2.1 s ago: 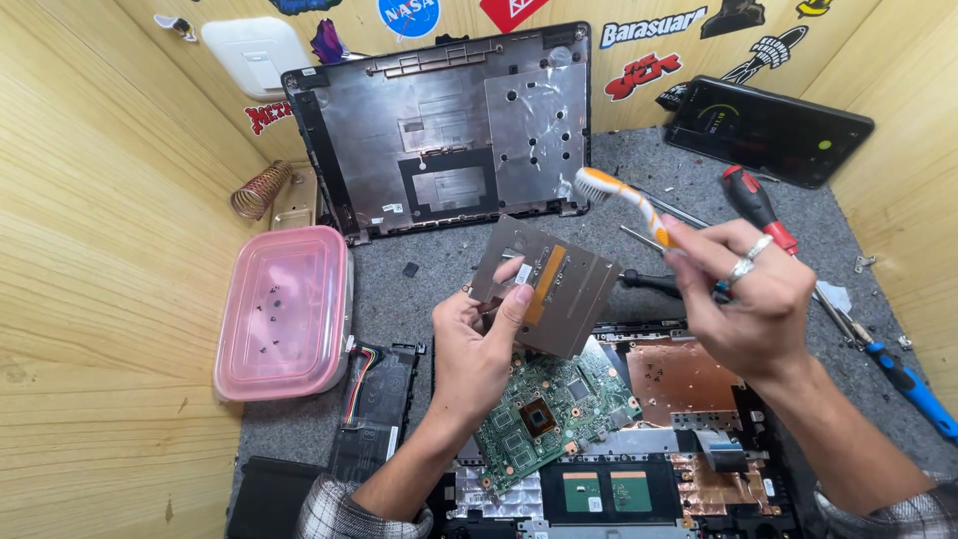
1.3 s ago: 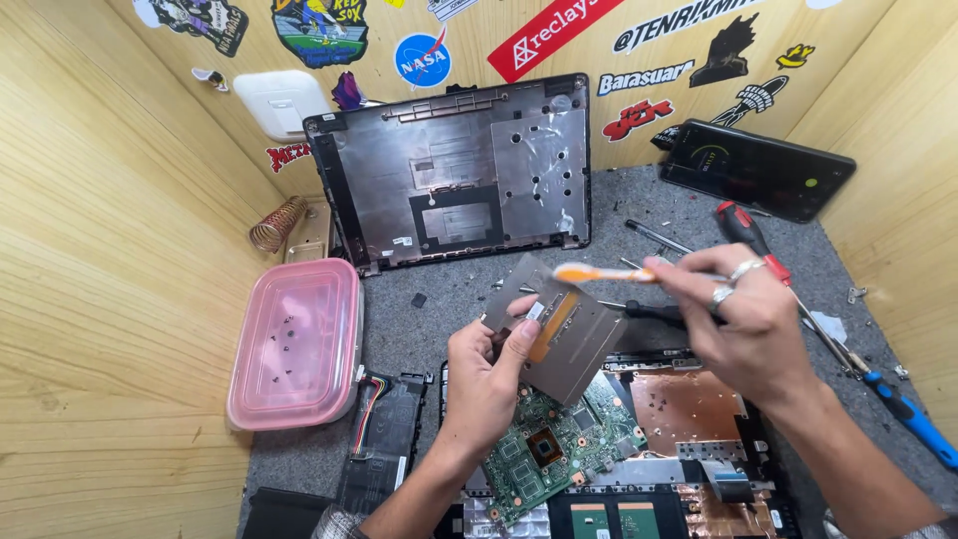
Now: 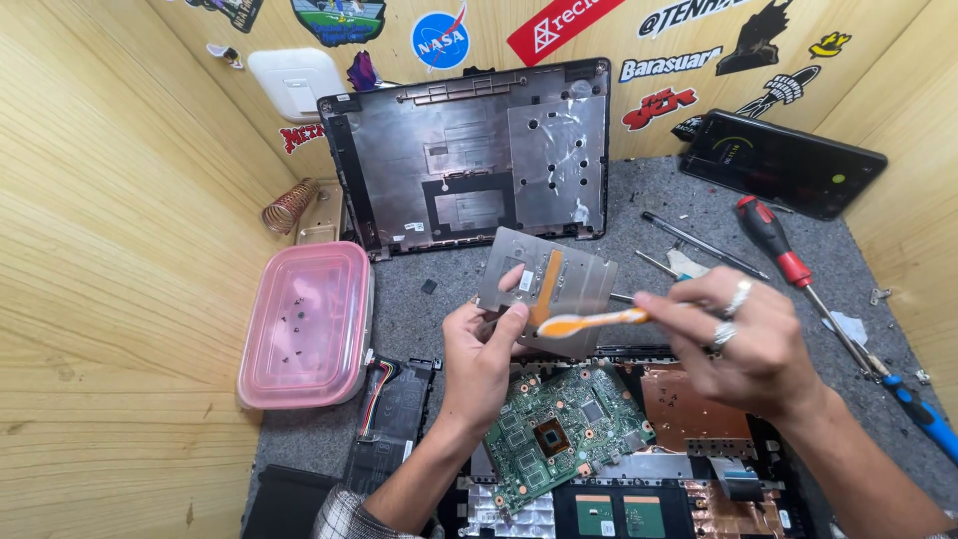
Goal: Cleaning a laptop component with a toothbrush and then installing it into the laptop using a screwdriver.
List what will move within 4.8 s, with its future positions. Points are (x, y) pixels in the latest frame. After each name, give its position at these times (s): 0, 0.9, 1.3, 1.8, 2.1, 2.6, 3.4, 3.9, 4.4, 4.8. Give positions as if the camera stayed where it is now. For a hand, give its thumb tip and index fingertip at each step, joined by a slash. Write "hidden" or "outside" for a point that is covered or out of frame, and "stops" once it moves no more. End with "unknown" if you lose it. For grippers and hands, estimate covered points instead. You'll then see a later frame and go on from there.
orange and white toothbrush: (632, 316) (677, 252) (704, 308) (744, 284) (734, 286) (709, 307) (613, 300) (601, 319) (593, 332) (614, 298)
metal heatsink plate: (548, 292) (575, 302) (599, 352) (609, 308) (603, 315) (593, 328) (532, 298) (529, 292) stops
left hand: (522, 306)/(522, 267) (558, 328)/(552, 287) (554, 376)/(598, 364) (514, 333)/(571, 294) (528, 327)/(577, 319) (531, 322)/(557, 314) (485, 291)/(506, 313) (482, 290)/(508, 308) (473, 287)/(494, 306) (477, 286)/(502, 301)
right hand: (658, 312)/(638, 299) (697, 269)/(682, 253) (670, 342)/(635, 311) (665, 323)/(696, 324) (661, 329)/(692, 331) (645, 347)/(679, 344) (647, 309)/(625, 284) (624, 330)/(606, 303) (614, 348)/(595, 320) (640, 316)/(622, 283)

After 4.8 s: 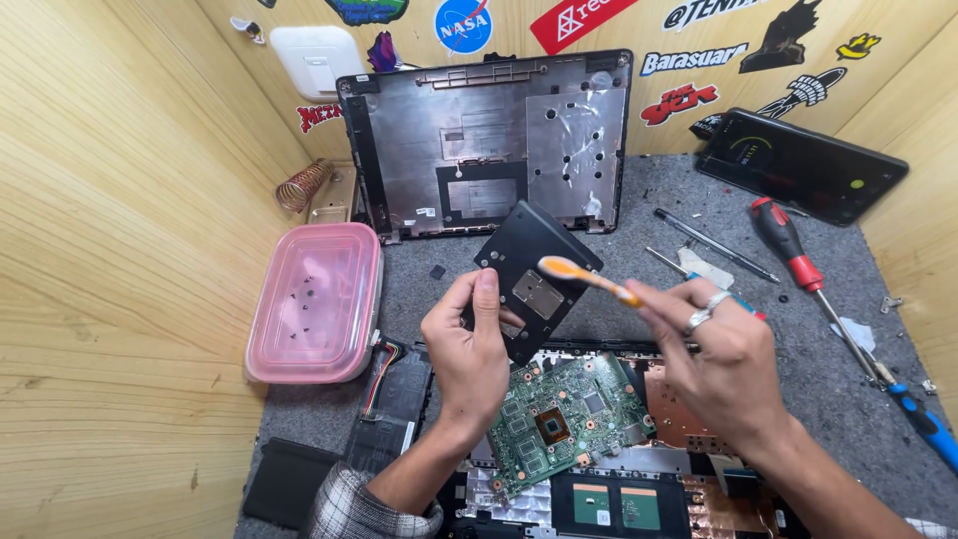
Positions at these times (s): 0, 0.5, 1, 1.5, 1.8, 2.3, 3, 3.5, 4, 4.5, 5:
orange and white toothbrush: (624, 293) (617, 293) (707, 277) (674, 292) (631, 285) (635, 290) (634, 291) (683, 318) (690, 321) (690, 322) (623, 326)
metal heatsink plate: (536, 280) (568, 294) (653, 358) (595, 303) (570, 286) (564, 280) (557, 285) (590, 350) (585, 322) (584, 320) (529, 291)
left hand: (488, 274)/(512, 291) (523, 290)/(546, 308) (593, 359)/(625, 337) (582, 327)/(573, 264) (565, 313)/(544, 257) (565, 309)/(536, 254) (546, 308)/(535, 256) (584, 344)/(593, 305) (604, 353)/(598, 327) (590, 340)/(572, 303) (531, 303)/(515, 277)
right hand: (650, 313)/(633, 279) (632, 320)/(629, 281) (670, 324)/(652, 303) (665, 315)/(638, 294) (655, 309)/(646, 264) (651, 311)/(645, 272) (649, 308)/(644, 274) (646, 344)/(649, 332) (629, 358)/(630, 337) (622, 360)/(612, 320) (633, 348)/(618, 315)

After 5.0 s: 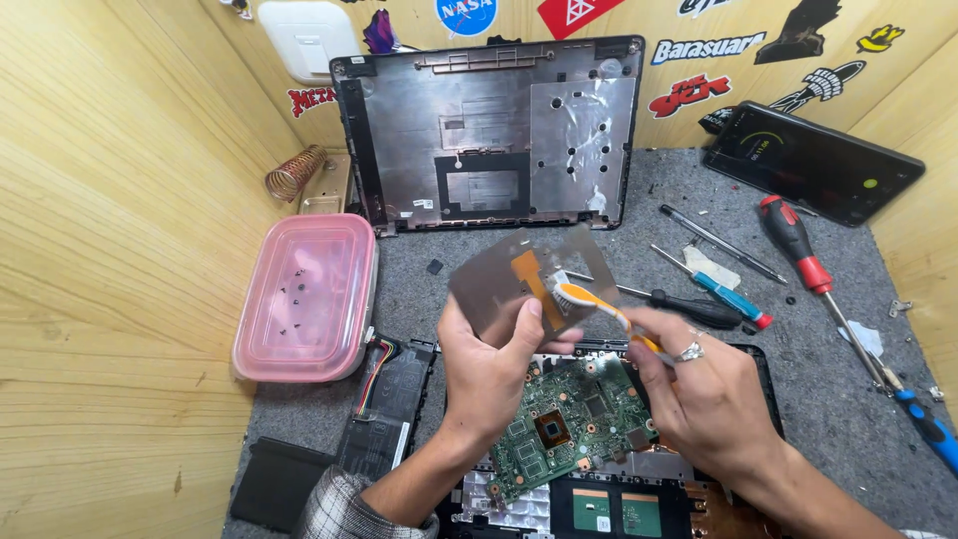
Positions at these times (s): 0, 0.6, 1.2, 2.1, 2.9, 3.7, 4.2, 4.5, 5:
orange and white toothbrush: (629, 325) (627, 333) (625, 332) (724, 263) (711, 276) stops
metal heatsink plate: (533, 287) (544, 291) (540, 291) (574, 322) (588, 350) (546, 409) (545, 413) stops
left hand: (535, 301)/(518, 272) (550, 309)/(516, 237) (547, 309)/(519, 241) (558, 325)/(553, 276) (562, 331)/(557, 301) (522, 419)/(533, 351) (525, 444)/(535, 357) (529, 445)/(538, 357) (534, 449)/(562, 371)
right hand: (638, 347)/(624, 314) (629, 356)/(635, 334) (626, 356)/(629, 339) (724, 272)/(729, 259) (620, 401)/(611, 289) (577, 471)/(545, 370) (622, 442)/(582, 336) (626, 445)/(584, 353) (640, 467)/(586, 354)

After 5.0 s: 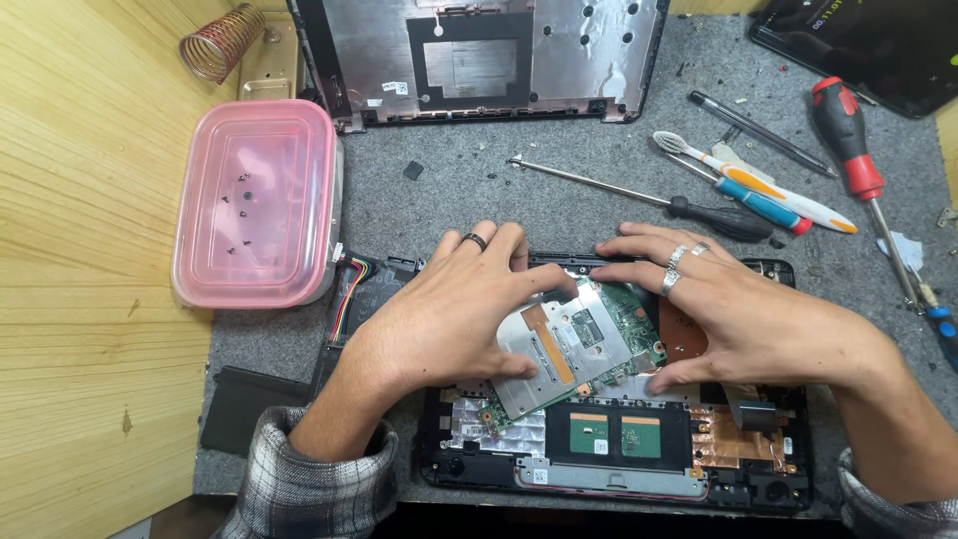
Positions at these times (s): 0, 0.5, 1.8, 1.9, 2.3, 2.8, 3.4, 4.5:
left hand: (533, 380)/(567, 296) (525, 394)/(572, 315) (520, 422)/(543, 302) (518, 423)/(545, 301) (521, 425)/(539, 303) (530, 420)/(545, 303) (543, 415)/(557, 307) (538, 394)/(535, 297)
right hand: (647, 396)/(596, 276) (644, 392)/(596, 277) (644, 390)/(598, 281) (643, 391)/(600, 281) (644, 391)/(601, 280) (644, 393)/(601, 281) (642, 392)/(599, 282) (642, 393)/(587, 328)

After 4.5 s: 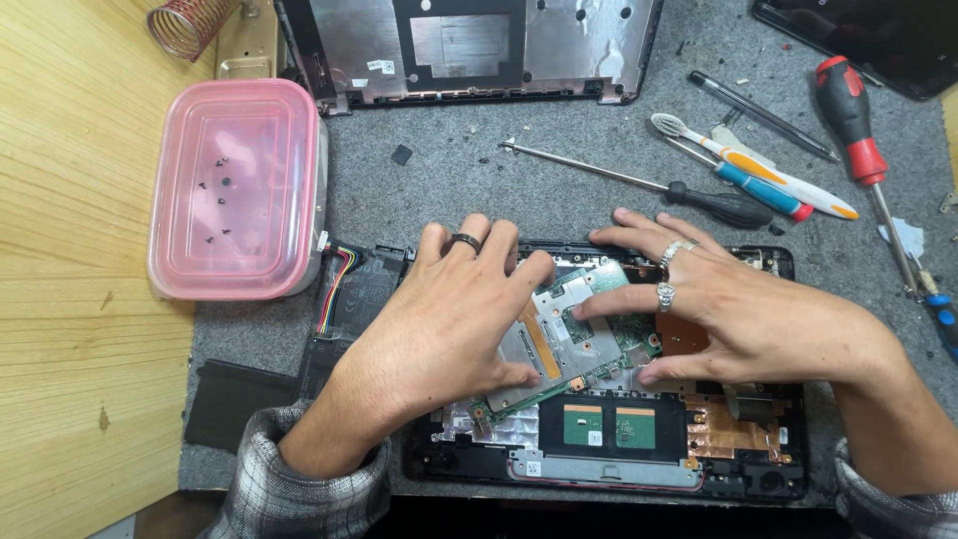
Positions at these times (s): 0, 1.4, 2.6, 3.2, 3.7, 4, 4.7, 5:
metal heatsink plate: (543, 343) (557, 350) (560, 347) (585, 353) (571, 368) stops
long black-handled screwdriver: (647, 184) (662, 187) (882, 224) (891, 218) (913, 231) (924, 227) (938, 204) (921, 189)
left hand: (532, 384)/(529, 286) (527, 385)/(565, 302) (520, 389)/(556, 308) (586, 395)/(603, 322) (707, 345)/(648, 337) (697, 339)/(657, 335) (694, 353)/(681, 330) (655, 453)/(643, 424)
right hand: (639, 383)/(582, 317) (706, 208)/(704, 181) outside outside outside outside outside outside

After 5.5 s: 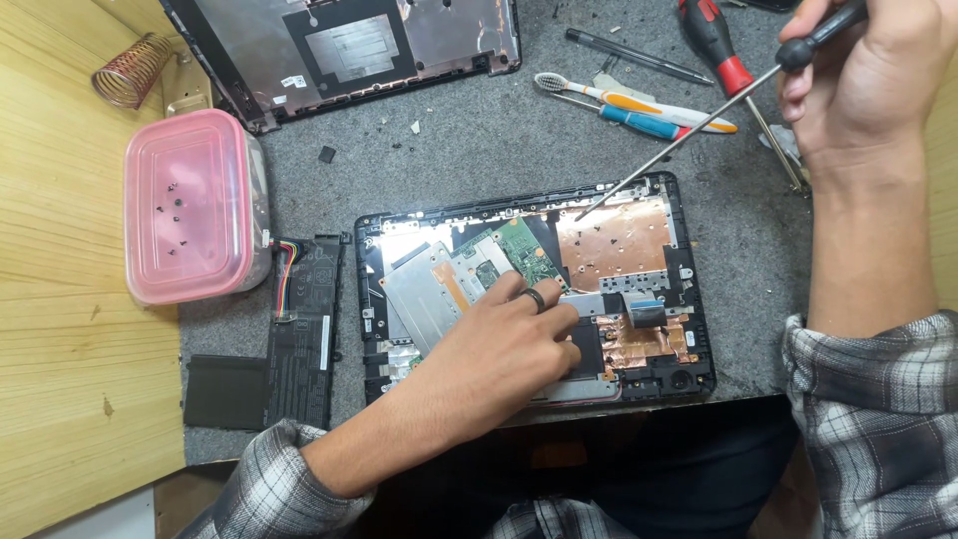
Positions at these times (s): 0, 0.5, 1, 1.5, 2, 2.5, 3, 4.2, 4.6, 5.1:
long black-handled screwdriver: (745, 93) (738, 96) (691, 111) (663, 102) (665, 98) (663, 99) (665, 98) (641, 99) (640, 93) (663, 68)
tiny black screw: hidden hidden (446, 198) (469, 197) (467, 188) (466, 187) (467, 189) (436, 168) (435, 170) (482, 217)
left hand: (552, 364)/(548, 365) (559, 361)/(554, 367) (441, 202)/(450, 201) (459, 191)/(472, 192) (455, 192)/(471, 191) (453, 191)/(468, 188) (456, 192)/(470, 187) (425, 177)/(437, 169) (423, 179)/(432, 179) (484, 230)/(479, 221)
right hand: outside/(792, 30) outside/(782, 35) outside/(770, 27) outside/(756, 25) outside/(765, 29) outside/(762, 28) outside/(765, 27) (752, 7)/(761, 27) (730, 24)/(737, 38) outside

